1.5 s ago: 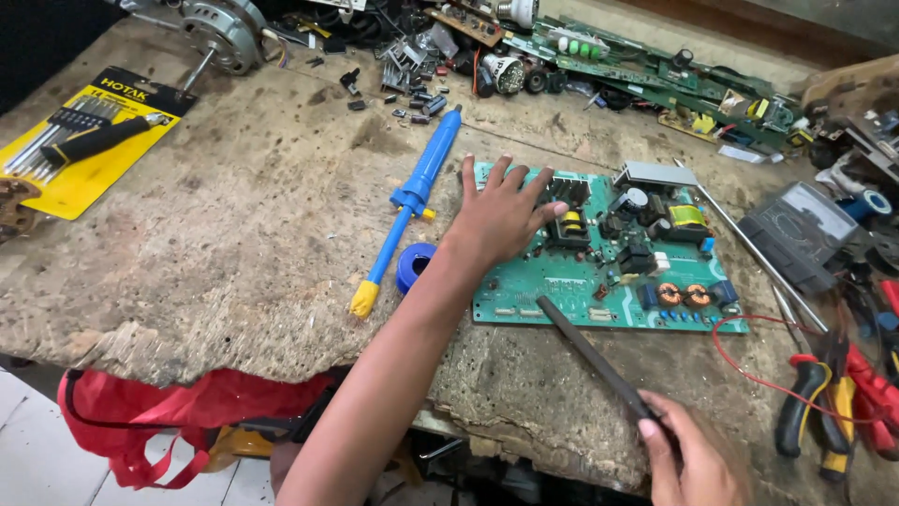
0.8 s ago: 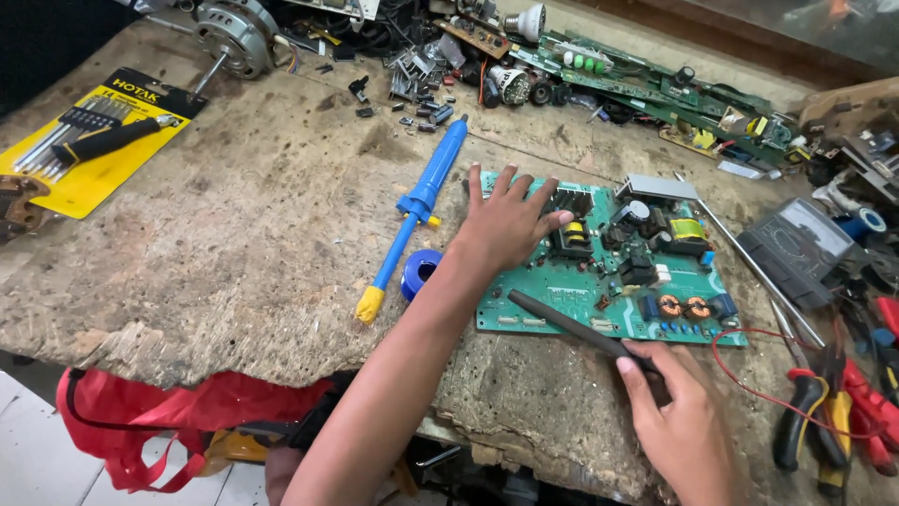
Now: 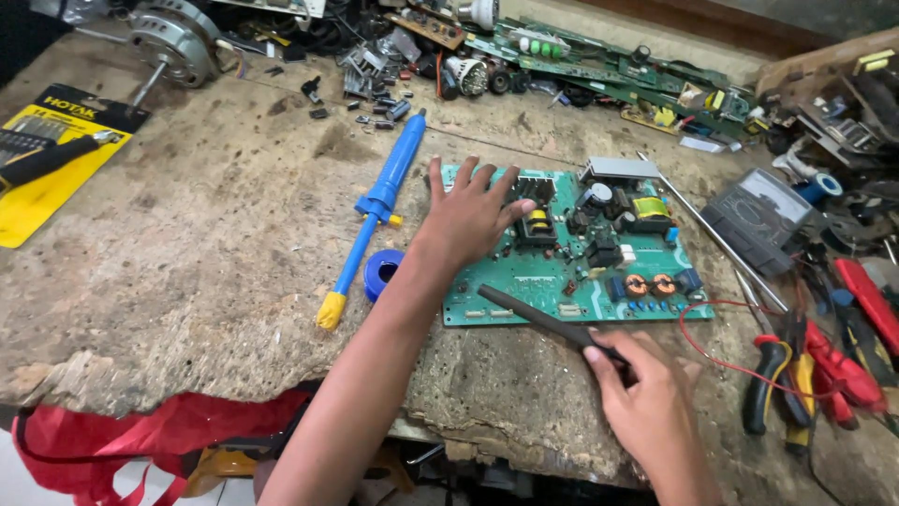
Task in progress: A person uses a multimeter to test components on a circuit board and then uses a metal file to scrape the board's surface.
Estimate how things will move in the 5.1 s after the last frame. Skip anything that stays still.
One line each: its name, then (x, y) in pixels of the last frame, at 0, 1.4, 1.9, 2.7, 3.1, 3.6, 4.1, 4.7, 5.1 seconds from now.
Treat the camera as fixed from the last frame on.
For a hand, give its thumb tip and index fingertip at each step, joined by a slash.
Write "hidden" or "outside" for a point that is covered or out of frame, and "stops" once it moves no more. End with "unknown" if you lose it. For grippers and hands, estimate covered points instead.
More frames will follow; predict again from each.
dark metal file: (548, 323) (632, 375) (656, 380) (638, 372) (647, 374) (651, 365) (630, 374) (616, 364) (614, 358)
right hand: (591, 358)/(594, 347) (659, 440)/(655, 417) (685, 449)/(679, 421) (676, 439)/(668, 410) (682, 436)/(676, 413) (687, 428)/(680, 403) (664, 438)/(659, 412) (634, 426)/(636, 404) (631, 421)/(631, 396)

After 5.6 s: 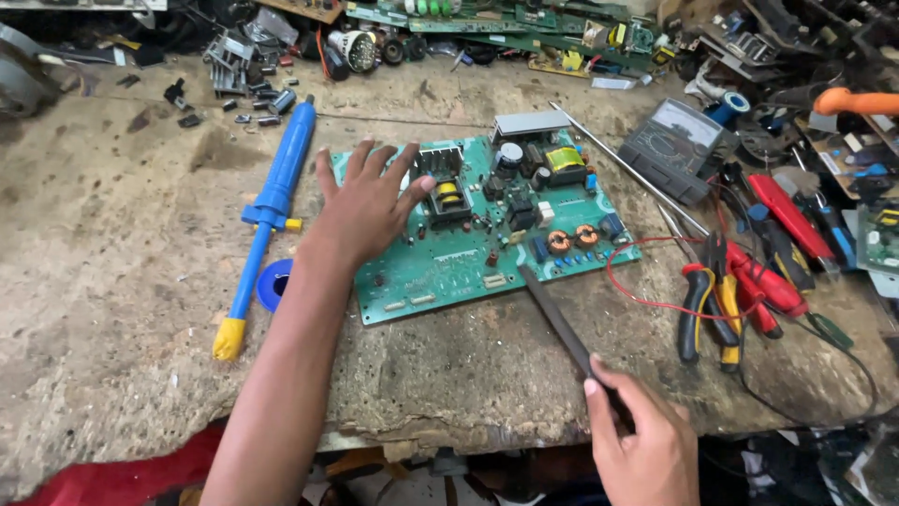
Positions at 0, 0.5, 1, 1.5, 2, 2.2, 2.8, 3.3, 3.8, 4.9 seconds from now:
dark metal file: (562, 330) (597, 335) (608, 322) (597, 279) (629, 276) (628, 285) (570, 238) (559, 245) (542, 238) (584, 250)
right hand: (591, 383)/(591, 363) (638, 400)/(636, 373) (647, 386)/(645, 360) (625, 343)/(620, 319) (654, 329)/(652, 310) (658, 341)/(656, 318) (599, 295)/(594, 276) (588, 304)/(589, 284) (569, 299)/(566, 283) (606, 298)/(603, 285)

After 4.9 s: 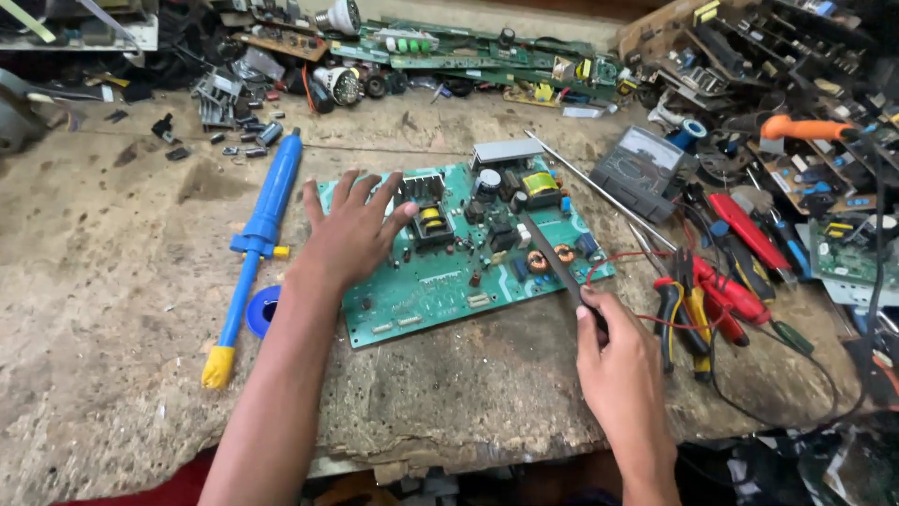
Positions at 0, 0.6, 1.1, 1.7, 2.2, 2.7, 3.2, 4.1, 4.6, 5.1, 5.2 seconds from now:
dark metal file: (560, 268) (571, 323) (568, 337) (565, 328) (547, 332) (535, 320) (539, 325) (555, 323) (557, 336) (568, 359) (564, 348)
right hand: (583, 312)/(579, 300) (599, 377)/(597, 360) (599, 389)/(592, 367) (596, 378)/(587, 353) (571, 387)/(569, 361) (559, 378)/(558, 357) (563, 378)/(560, 355) (578, 362)/(574, 349) (576, 373)/(570, 355) (595, 412)/(598, 389) (591, 413)/(597, 382)

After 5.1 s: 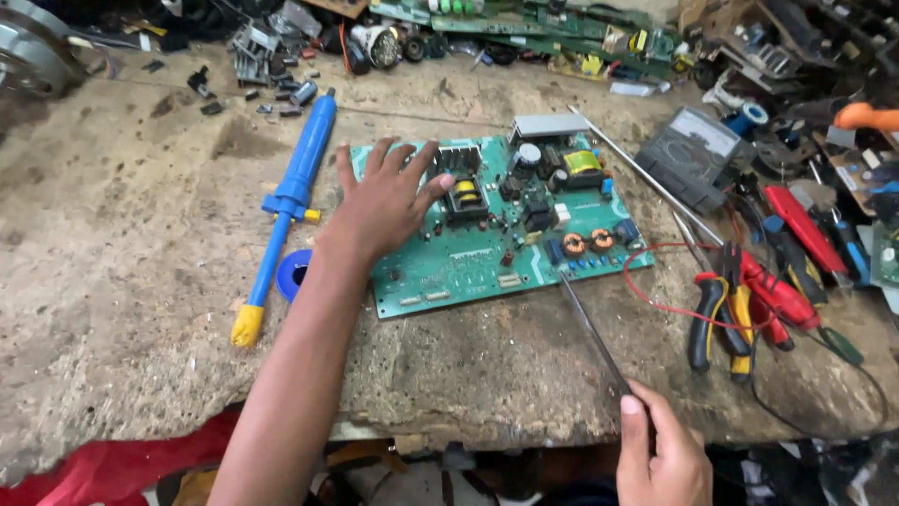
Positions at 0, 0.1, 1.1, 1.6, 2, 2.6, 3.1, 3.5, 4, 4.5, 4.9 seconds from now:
dark metal file: (598, 344) (595, 333) (568, 300) (572, 303) (574, 313) (552, 334) (515, 352) (486, 343) (502, 297) (466, 290) (475, 290)
right hand: (623, 401)/(627, 378) (620, 401)/(628, 370) (593, 371)/(589, 355) (593, 367)/(590, 353) (596, 377)/(598, 358) (574, 404)/(576, 378) (545, 421)/(551, 391) (510, 408)/(513, 375) (565, 354)/(545, 315) (549, 329)/(519, 301) (541, 326)/(519, 304)

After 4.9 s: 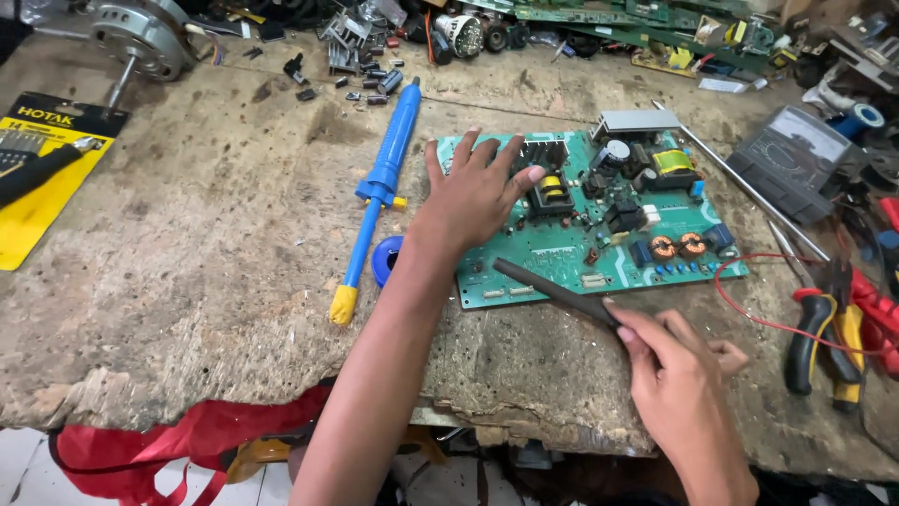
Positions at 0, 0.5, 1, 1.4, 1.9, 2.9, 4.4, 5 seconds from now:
dark metal file: (559, 292) (543, 290) (548, 291) (558, 298) (572, 315) (547, 295) (563, 310) (539, 287)
left hand: (536, 168)/(519, 136) (536, 164)/(517, 137) (537, 161)/(521, 142) (538, 161)/(522, 138) (534, 163)/(519, 139) (528, 177)/(519, 135) (517, 222)/(520, 135) (520, 185)/(520, 135)
right hand: (630, 335)/(606, 310) (599, 334)/(585, 305) (606, 342)/(594, 313) (618, 350)/(603, 320) (628, 363)/(613, 332) (602, 352)/(588, 331) (618, 363)/(602, 335) (590, 337)/(576, 309)

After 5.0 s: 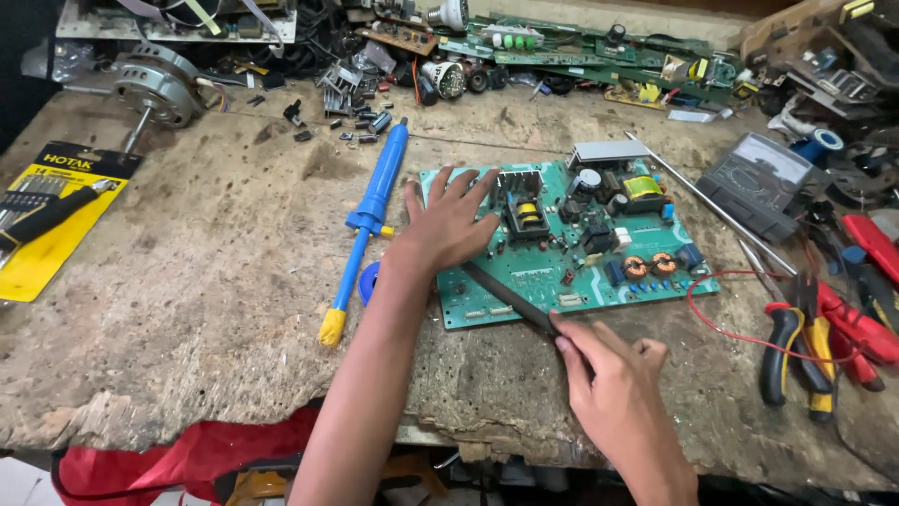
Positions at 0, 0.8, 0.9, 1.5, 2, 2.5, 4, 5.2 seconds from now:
dark metal file: (517, 304) (574, 342) (569, 333) (571, 341) (564, 325) (566, 336) (562, 347) (779, 401)
green circuit board with coils and transformers: (562, 245) (559, 242) (558, 242) (561, 241) (561, 244) (561, 242) (562, 247) (576, 269)
left hand: (494, 210)/(495, 165) (493, 210)/(495, 164) (495, 210)/(495, 164) (499, 210)/(496, 166) (502, 211)/(497, 167) (503, 210)/(496, 167) (506, 213)/(499, 171) (524, 206)/(505, 212)
right hand: (565, 350)/(553, 324) (626, 392)/(612, 363) (619, 387)/(606, 356) (615, 402)/(607, 370) (595, 391)/(595, 357) (598, 401)/(597, 370) (573, 420)/(577, 382) (803, 472)/(802, 440)

